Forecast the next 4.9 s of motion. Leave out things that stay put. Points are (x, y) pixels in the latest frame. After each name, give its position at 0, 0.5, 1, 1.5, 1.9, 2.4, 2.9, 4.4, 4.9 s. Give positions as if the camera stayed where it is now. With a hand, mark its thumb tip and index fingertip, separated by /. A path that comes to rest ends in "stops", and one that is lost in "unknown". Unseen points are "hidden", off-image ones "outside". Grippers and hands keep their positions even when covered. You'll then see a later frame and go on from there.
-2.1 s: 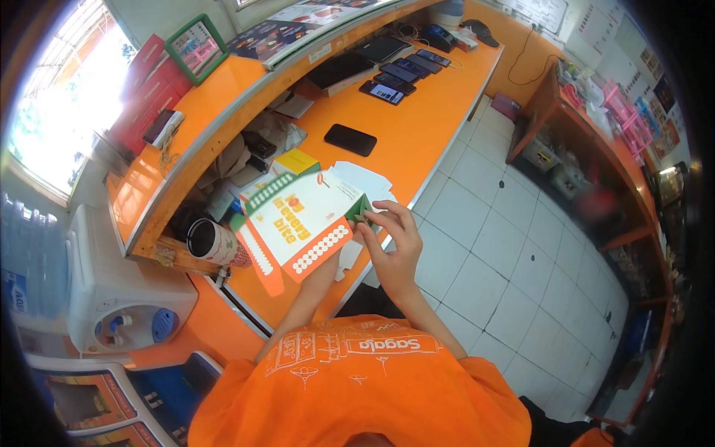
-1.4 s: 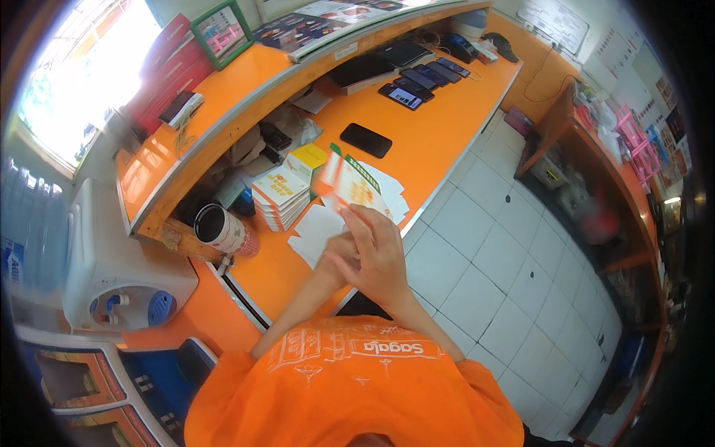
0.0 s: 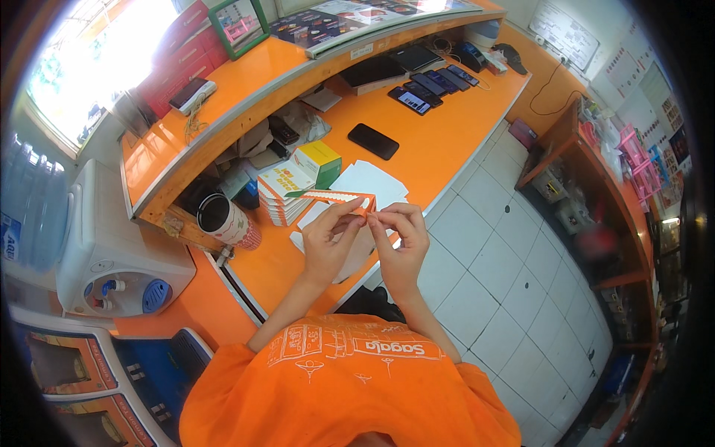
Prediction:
printed cardboard food box: (338, 210) (341, 207) (382, 248) (403, 265) (468, 260) (446, 255) (433, 249) (440, 247) (456, 255)
left hand: (359, 222)/(358, 198) (358, 219)/(358, 195) (354, 224)/(361, 199) (376, 234)/(383, 224) (391, 238)/(394, 229) (392, 232)/(395, 221) (382, 233)/(384, 223) (434, 234)/(438, 226) (412, 223)/(412, 211)
right hand: (371, 220)/(375, 213) (372, 223)/(377, 210) (421, 211)/(428, 198) (417, 228)/(424, 226) (427, 248)/(438, 240) (414, 249)/(433, 233) (405, 244)/(417, 229) (427, 235)/(435, 220) (421, 242)/(433, 231)

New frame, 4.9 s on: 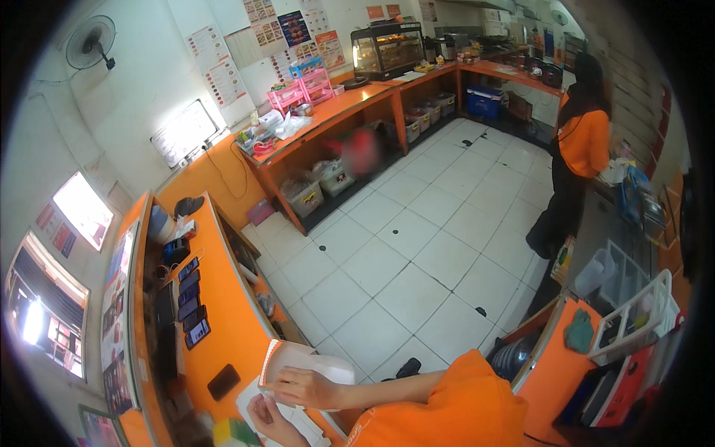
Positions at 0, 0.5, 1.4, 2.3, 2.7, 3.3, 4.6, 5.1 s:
printed cardboard food box: (302, 367) (299, 385) (287, 402) (277, 391) (265, 403) (279, 390) (265, 409) (267, 402)
left hand: (269, 399)/(260, 396) (263, 408)/(253, 407) (257, 423)/(251, 423) (268, 417)/(257, 405) (280, 410)/(240, 405) (279, 411)/(248, 404) (270, 410)/(231, 407) (280, 408)/(237, 404)
right hand: (282, 398)/(272, 389) (278, 408)/(263, 400) (272, 419)/(263, 414) (272, 415)/(258, 396) (270, 408)/(260, 397) (271, 404)/(261, 395) (284, 414)/(264, 403) (278, 411)/(263, 401)

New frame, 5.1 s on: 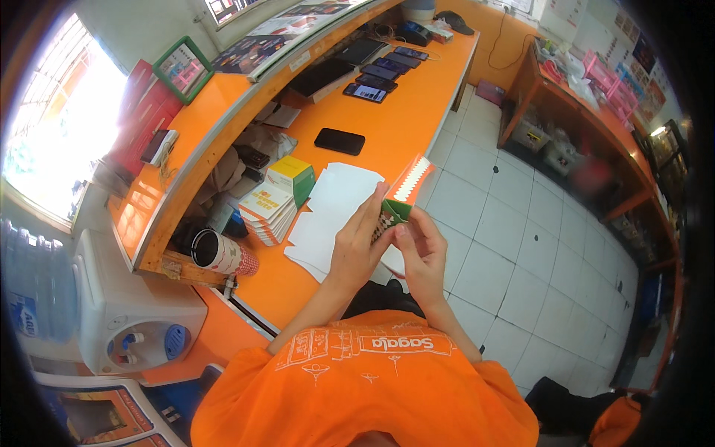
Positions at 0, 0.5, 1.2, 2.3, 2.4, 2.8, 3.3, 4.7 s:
printed cardboard food box: (399, 212) (401, 249) (394, 226) (411, 219) (414, 217) (422, 211) (394, 209) (381, 266)
left hand: (394, 227)/(380, 181) (393, 230)/(379, 186) (384, 226)/(379, 218) (381, 212)/(361, 199) (381, 211)/(367, 202) (382, 215)/(380, 200) (386, 229)/(404, 205) (359, 217)/(361, 224)
right hand: (397, 230)/(396, 207) (397, 226)/(393, 213) (402, 219)/(405, 211) (382, 221)/(388, 208) (382, 221)/(386, 206) (395, 220)/(396, 198) (406, 220)/(402, 197) (417, 201)/(401, 207)

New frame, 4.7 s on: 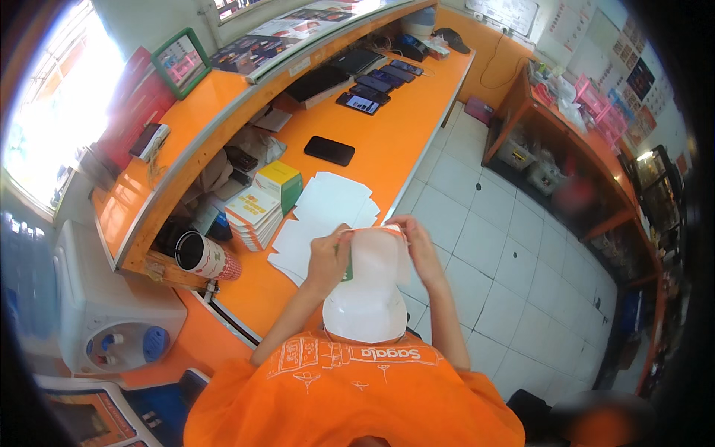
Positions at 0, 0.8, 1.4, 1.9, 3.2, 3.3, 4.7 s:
printed cardboard food box: (369, 279) (359, 247) (363, 256) (358, 227) (280, 195) (279, 190) (267, 198)
left hand: (350, 230)/(351, 237) (344, 221)/(329, 205) (353, 243)/(347, 214) (357, 269)/(316, 188) (253, 221)/(253, 210) (251, 218)/(251, 206) (257, 221)/(254, 209)
right hand: (408, 218)/(391, 222) (371, 250)/(396, 202) (392, 224)/(388, 226) (380, 254)/(391, 200) (292, 186)/(297, 154) (290, 181)/(297, 151) (335, 203)/(352, 176)

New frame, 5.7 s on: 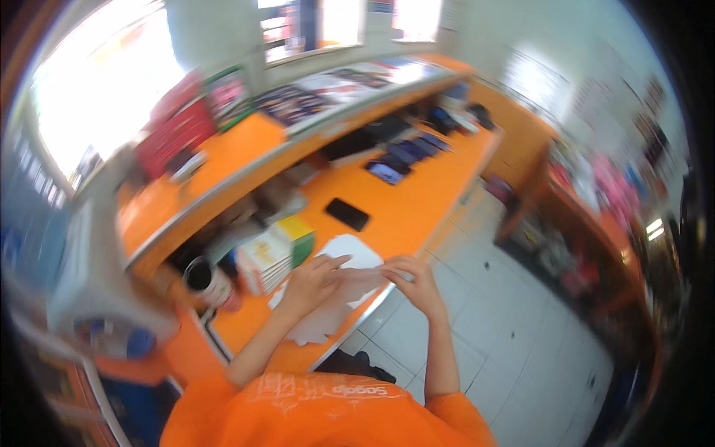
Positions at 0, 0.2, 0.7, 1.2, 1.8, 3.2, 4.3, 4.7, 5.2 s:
printed cardboard food box: (335, 299) (374, 296) (492, 327) (549, 370) (568, 379) (522, 260) (517, 263) (516, 257) (518, 263)
left hand: (337, 286)/(342, 253) (374, 282)/(403, 264) (487, 305)/(494, 301) (529, 333)/(534, 324) (556, 339)/(558, 336) (491, 270)/(483, 252) (508, 290)/(517, 274) (511, 284)/(518, 269) (497, 258)/(493, 242)
right hand: (386, 274)/(386, 265) (445, 266)/(448, 258) (506, 320)/(512, 322) (535, 350)/(547, 344) (554, 356)/(569, 350) (525, 297)/(529, 284) (521, 294)/(528, 287) (515, 293)/(527, 282) (524, 305)/(513, 290)

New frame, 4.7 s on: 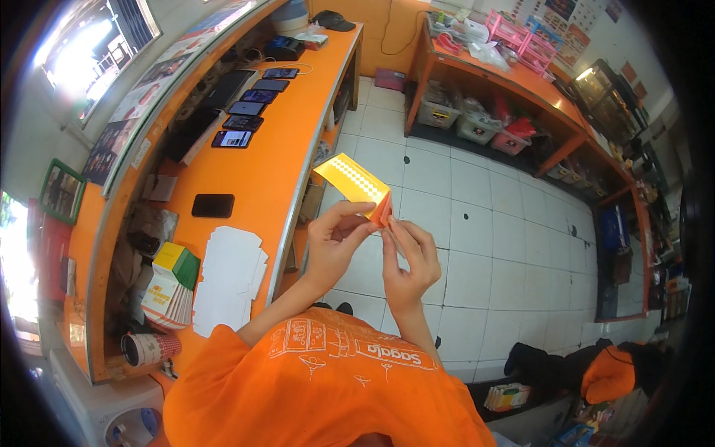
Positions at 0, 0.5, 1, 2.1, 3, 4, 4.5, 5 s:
printed cardboard food box: (360, 193) (375, 194) (429, 223) (406, 97) (312, 67) (226, 130) (247, 121) (249, 119)
wrapped red package with receipt: (312, 39) (312, 39) (312, 39) (312, 39) (312, 39) (309, 35) (321, 33) (331, 23)
left hand: (372, 228)/(373, 207) (339, 202)/(331, 181) (380, 255)/(390, 231) (354, 117)/(347, 109) (279, 85)/(273, 84) (222, 127)/(211, 137) (234, 117)/(224, 122) (233, 115)/(223, 120)
right hand: (384, 237)/(389, 221) (411, 241)/(390, 224) (406, 245)/(411, 234) (369, 122)/(371, 112) (292, 89)/(285, 85) (303, 47)/(302, 43) (328, 39)/(331, 40) (339, 39)/(345, 39)

